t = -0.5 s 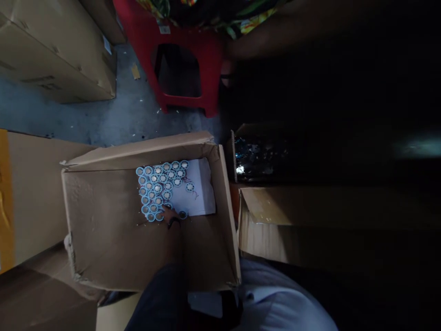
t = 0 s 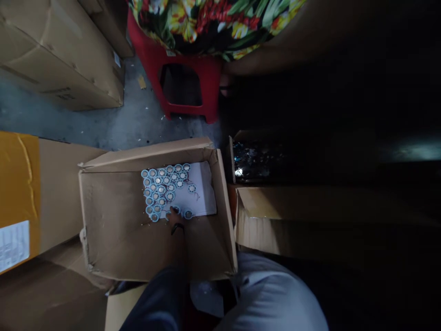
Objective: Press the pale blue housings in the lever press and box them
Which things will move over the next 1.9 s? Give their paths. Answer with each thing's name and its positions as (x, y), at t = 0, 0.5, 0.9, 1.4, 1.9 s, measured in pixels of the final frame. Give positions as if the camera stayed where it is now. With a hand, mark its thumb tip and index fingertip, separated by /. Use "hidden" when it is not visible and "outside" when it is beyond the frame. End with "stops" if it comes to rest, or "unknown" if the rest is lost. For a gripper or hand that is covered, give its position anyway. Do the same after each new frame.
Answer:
bunch of pale blue housings: (172, 212) (170, 228) hidden hidden hidden
left hand: (182, 211)/(177, 210) (169, 232)/(164, 216) unknown

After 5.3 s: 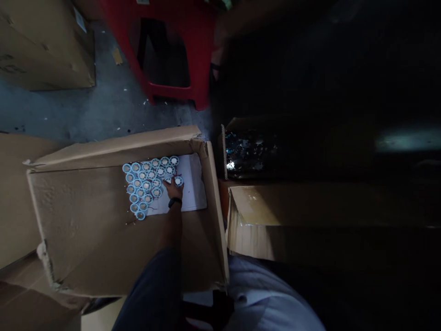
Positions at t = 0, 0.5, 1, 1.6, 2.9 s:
bunch of pale blue housings: (176, 182) (173, 213) outside hidden hidden
left hand: (183, 184)/(174, 179) (184, 220)/(176, 212) outside unknown

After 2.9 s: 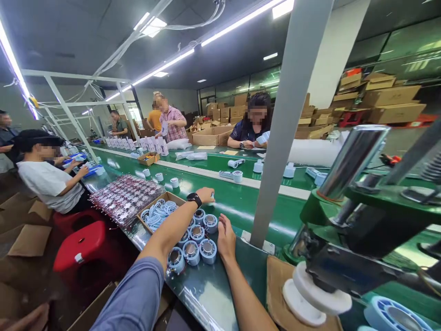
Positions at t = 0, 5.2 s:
right hand: (220, 222)/(219, 215) (116, 301)/(121, 291)

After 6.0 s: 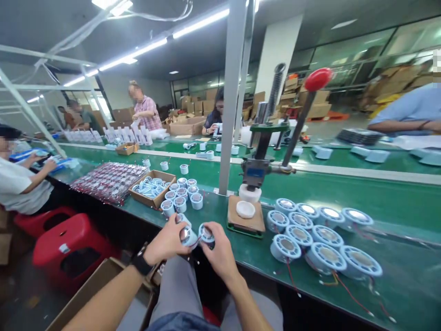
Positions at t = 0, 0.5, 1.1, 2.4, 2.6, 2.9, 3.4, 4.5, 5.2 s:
bunch of pale blue housings: (186, 234) (194, 212) (195, 203) hidden hidden hidden hidden hidden hidden
pale blue housing: (206, 234) (211, 209) (212, 194) (216, 204) stops
pale blue housing with red wires: hidden hidden hidden (181, 203) (172, 210) (175, 225) (193, 237) (183, 240) (185, 229)
left hand: (188, 251)/(188, 232) (199, 223)/(201, 207) (205, 212)/(205, 202) (178, 211)/(180, 196) (176, 218)/(172, 203) (178, 234)/(173, 214) (198, 248)/(188, 221) (171, 215)/(172, 228) (164, 222)/(164, 229)
right hand: (204, 243)/(200, 227) (213, 218)/(206, 204) (212, 200)/(206, 189) (178, 208)/(181, 193) (176, 219)/(178, 202) (202, 227)/(189, 215) (198, 254)/(197, 232) (184, 254)/(182, 238) (185, 233)/(184, 219)

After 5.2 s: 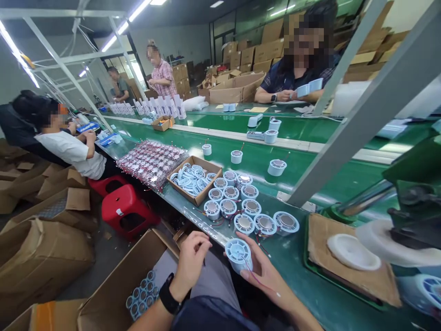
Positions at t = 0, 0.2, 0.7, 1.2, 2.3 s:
pale blue housing with red wires: (238, 255) (238, 252) (241, 252) (248, 254) (239, 251)
small round metal part: (201, 246) (202, 247) (196, 238) (179, 251) (177, 203)
left hand: (210, 240)/(210, 247) (204, 236)/(203, 245) (182, 222)/(182, 231) (171, 233)/(170, 241) (180, 204)/(174, 192)
right hand: (242, 267)/(234, 234) (238, 265)/(232, 235) (239, 264)/(237, 236) (243, 266)/(246, 239) (238, 259)/(237, 236)

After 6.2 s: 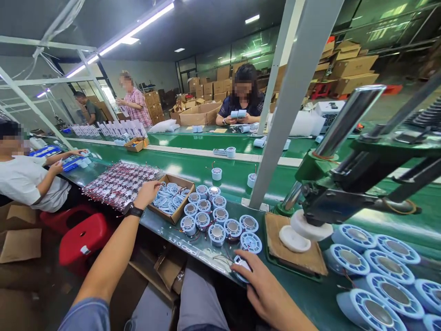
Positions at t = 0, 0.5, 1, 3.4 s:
pale blue housing with red wires: (241, 269) (252, 268) (279, 282) hidden
pale blue slotted ring: hidden (170, 180) (238, 273) (240, 268)
left hand: (159, 186)/(163, 185) (171, 179)/(169, 180) (229, 261)/(236, 261) (151, 225)/(147, 214)
right hand: (255, 287)/(231, 269) (250, 274)/(243, 259) (285, 300)/(268, 280) unknown

